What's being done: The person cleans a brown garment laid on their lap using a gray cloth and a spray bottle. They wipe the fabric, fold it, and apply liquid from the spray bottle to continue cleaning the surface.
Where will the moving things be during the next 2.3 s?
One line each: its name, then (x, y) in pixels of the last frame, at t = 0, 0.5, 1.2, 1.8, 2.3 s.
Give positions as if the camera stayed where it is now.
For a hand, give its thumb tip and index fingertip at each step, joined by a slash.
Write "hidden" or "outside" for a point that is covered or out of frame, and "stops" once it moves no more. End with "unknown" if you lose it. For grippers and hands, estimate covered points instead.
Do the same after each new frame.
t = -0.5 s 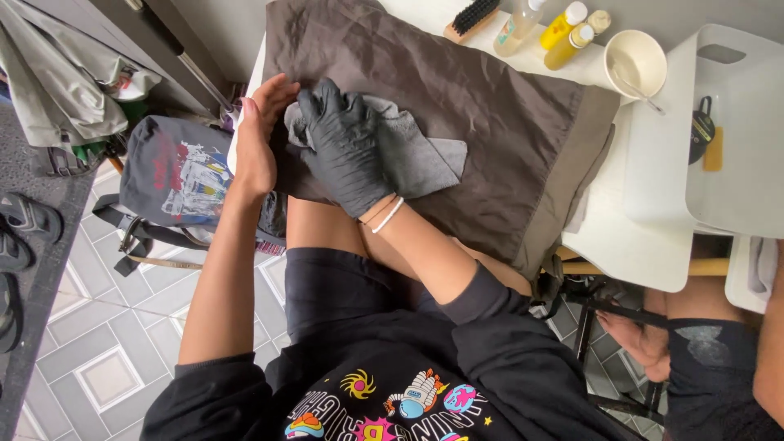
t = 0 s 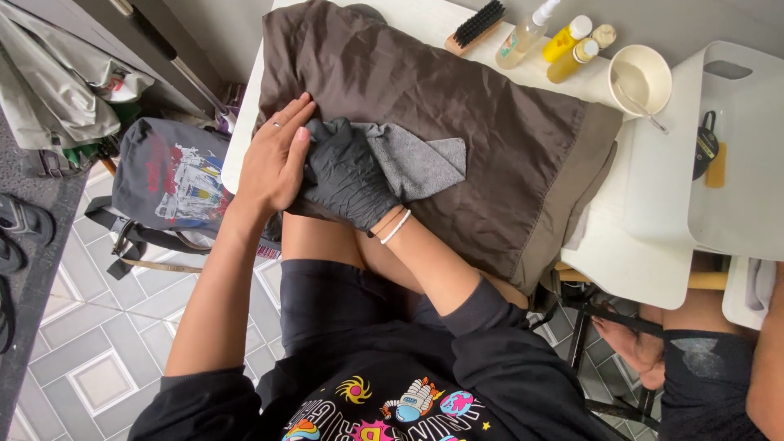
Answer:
gray cloth: (398, 159) (445, 198) (513, 239) (428, 198) (478, 224)
left hand: (302, 131)/(315, 103) (324, 138)/(310, 97) (324, 141)/(310, 108) (341, 141)/(345, 126) (351, 148)/(342, 120)
right hand: (286, 186)/(293, 160) (354, 197)/(356, 187) (439, 234)/(447, 217) (361, 202)/(358, 191) (403, 220)/(405, 204)

